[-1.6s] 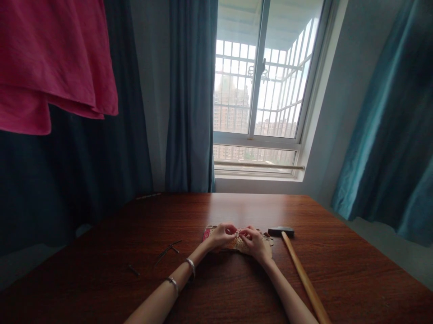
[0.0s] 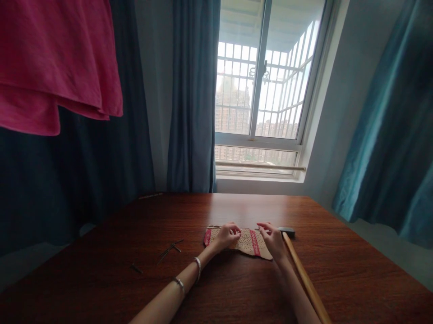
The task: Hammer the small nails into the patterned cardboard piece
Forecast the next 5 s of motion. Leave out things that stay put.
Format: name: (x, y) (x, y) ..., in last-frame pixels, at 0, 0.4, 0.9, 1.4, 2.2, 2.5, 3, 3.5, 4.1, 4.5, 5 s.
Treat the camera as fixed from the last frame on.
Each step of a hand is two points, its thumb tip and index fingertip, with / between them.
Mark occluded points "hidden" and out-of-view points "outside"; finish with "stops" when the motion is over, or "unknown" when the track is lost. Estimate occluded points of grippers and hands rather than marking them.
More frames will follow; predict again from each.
wooden-handled hammer: (297, 262) (294, 255) (295, 260) (284, 255) (261, 245) stops
right hand: (260, 227)/(256, 226) (292, 255)/(292, 251) (302, 279)/(308, 289) unknown

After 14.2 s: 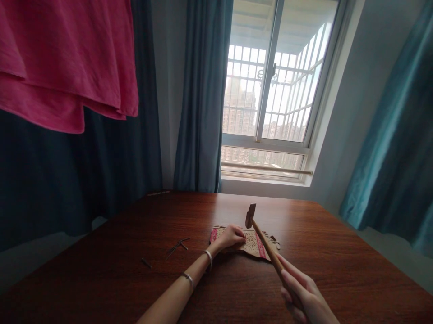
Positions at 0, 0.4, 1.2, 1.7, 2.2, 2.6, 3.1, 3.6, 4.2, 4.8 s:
wooden-handled hammer: (267, 248) (265, 254) (276, 251) (283, 253) (277, 251) (271, 251) (270, 252) (268, 250) (272, 250) (301, 254)
right hand: (280, 271)/(274, 256) (279, 274)/(271, 260) (288, 270)/(282, 257) (296, 273)/(290, 260) (291, 271)/(284, 258) (286, 272)/(279, 259) (283, 269)/(276, 256) (281, 268)/(276, 256) (287, 273)/(280, 259) (311, 276)/(309, 267)

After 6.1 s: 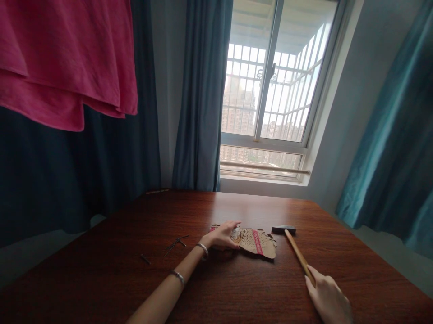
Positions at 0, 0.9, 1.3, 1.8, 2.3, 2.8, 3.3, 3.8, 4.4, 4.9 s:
left hand: (238, 250)/(243, 222) (241, 253)/(245, 223) (241, 253)/(246, 223) (241, 252)/(246, 224) (241, 253)/(245, 219) (241, 255)/(244, 222) (242, 247)/(244, 224) (244, 234)/(244, 232) (243, 236)/(244, 235) (241, 237)/(243, 237)
right hand: (311, 279)/(309, 268) (250, 224)/(249, 221) (247, 225)/(246, 222) (243, 224)/(241, 221) (243, 224)/(241, 222) (247, 221)/(246, 219) (249, 233)/(248, 231) (249, 235)/(248, 234) (249, 237)/(245, 237) (247, 236)/(245, 239)

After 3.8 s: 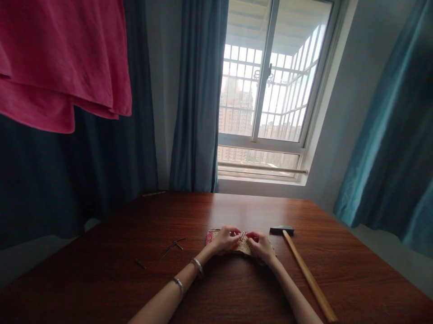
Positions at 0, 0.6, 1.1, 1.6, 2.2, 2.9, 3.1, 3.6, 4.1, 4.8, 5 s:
wooden-handled hammer: (298, 259) (298, 259) (298, 259) (298, 259) (298, 259) (298, 259) (298, 259) (296, 258) (293, 246) (264, 248) (264, 249)
right hand: (247, 237)/(246, 236) (246, 238)/(243, 239) (245, 238)/(242, 241) (245, 240)/(241, 241) (244, 239)/(241, 242) (245, 238)/(243, 240) (262, 238)/(259, 235) (312, 283)/(315, 283) (309, 265)/(304, 257) (287, 279)/(278, 262) (286, 279)/(277, 262)

